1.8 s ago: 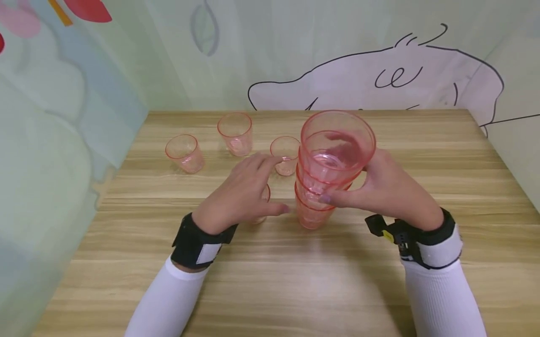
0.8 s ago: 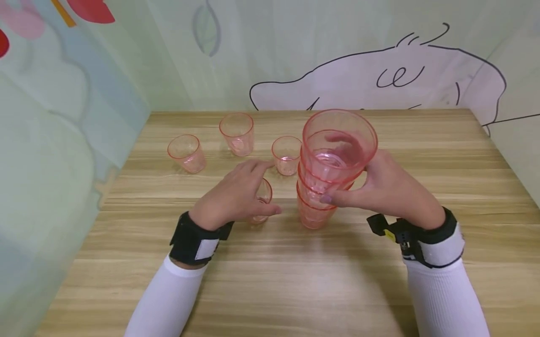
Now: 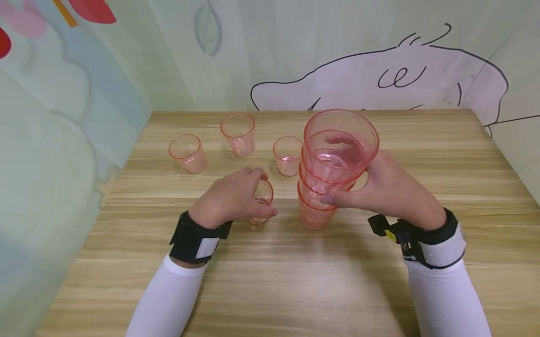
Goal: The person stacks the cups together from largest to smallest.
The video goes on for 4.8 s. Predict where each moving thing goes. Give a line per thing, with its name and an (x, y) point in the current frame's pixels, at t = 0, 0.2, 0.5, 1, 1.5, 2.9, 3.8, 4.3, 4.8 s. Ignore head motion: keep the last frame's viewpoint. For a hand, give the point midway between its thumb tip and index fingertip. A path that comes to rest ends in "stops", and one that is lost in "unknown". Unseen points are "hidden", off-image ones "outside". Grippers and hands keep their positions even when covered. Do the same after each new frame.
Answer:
clear pink plastic cup: (259, 199) (259, 199) (258, 199) (261, 195) (265, 188) (268, 176) (266, 164) (263, 158) (260, 154)
left hand: (260, 197) (259, 197) (257, 196) (260, 192) (265, 185) (268, 180) (260, 161) (257, 154) (251, 149)

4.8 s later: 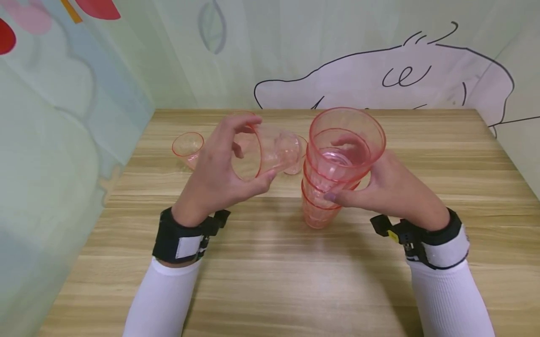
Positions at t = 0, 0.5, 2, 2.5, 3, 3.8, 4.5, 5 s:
clear pink plastic cup: (265, 152) (260, 146) (251, 131) (249, 130) (261, 133) (277, 125) (304, 118) (328, 121)
left hand: (256, 147) (249, 142) (223, 129) (218, 131) (230, 135) (242, 122) (267, 105) (299, 106)

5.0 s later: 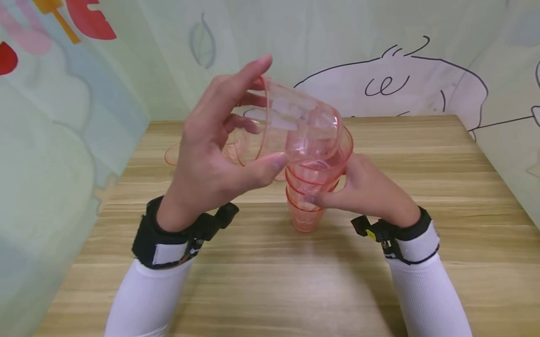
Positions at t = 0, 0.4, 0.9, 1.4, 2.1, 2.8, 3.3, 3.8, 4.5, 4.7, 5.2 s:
clear pink plastic cup: (292, 126) (299, 128) (303, 130) (307, 130) (310, 129) (320, 139) stops
left hand: (266, 113) (287, 114) (301, 115) (316, 113) (321, 109) (332, 125) (314, 127) (315, 143) (311, 147) (309, 148) (299, 152)

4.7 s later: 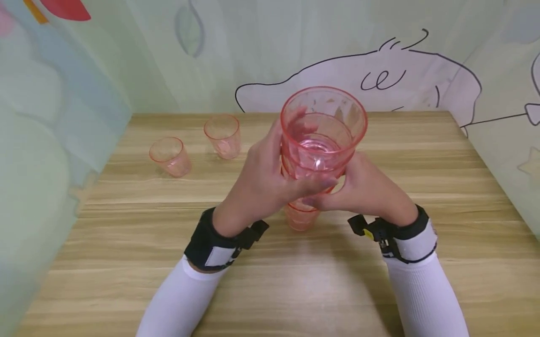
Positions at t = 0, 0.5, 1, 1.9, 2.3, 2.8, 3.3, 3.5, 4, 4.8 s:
left hand: (310, 147) (300, 152) (285, 151) (263, 136) (260, 134) (256, 131) (245, 125) (242, 124) (239, 122) (234, 122)

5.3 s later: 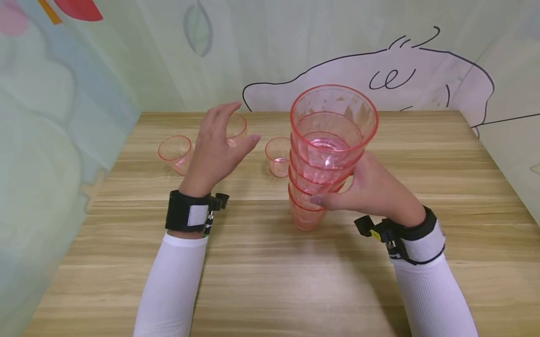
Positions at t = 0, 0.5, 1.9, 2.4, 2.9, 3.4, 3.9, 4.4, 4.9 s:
left hand: (240, 122) (239, 122) (228, 123) (225, 121) (223, 124) stops

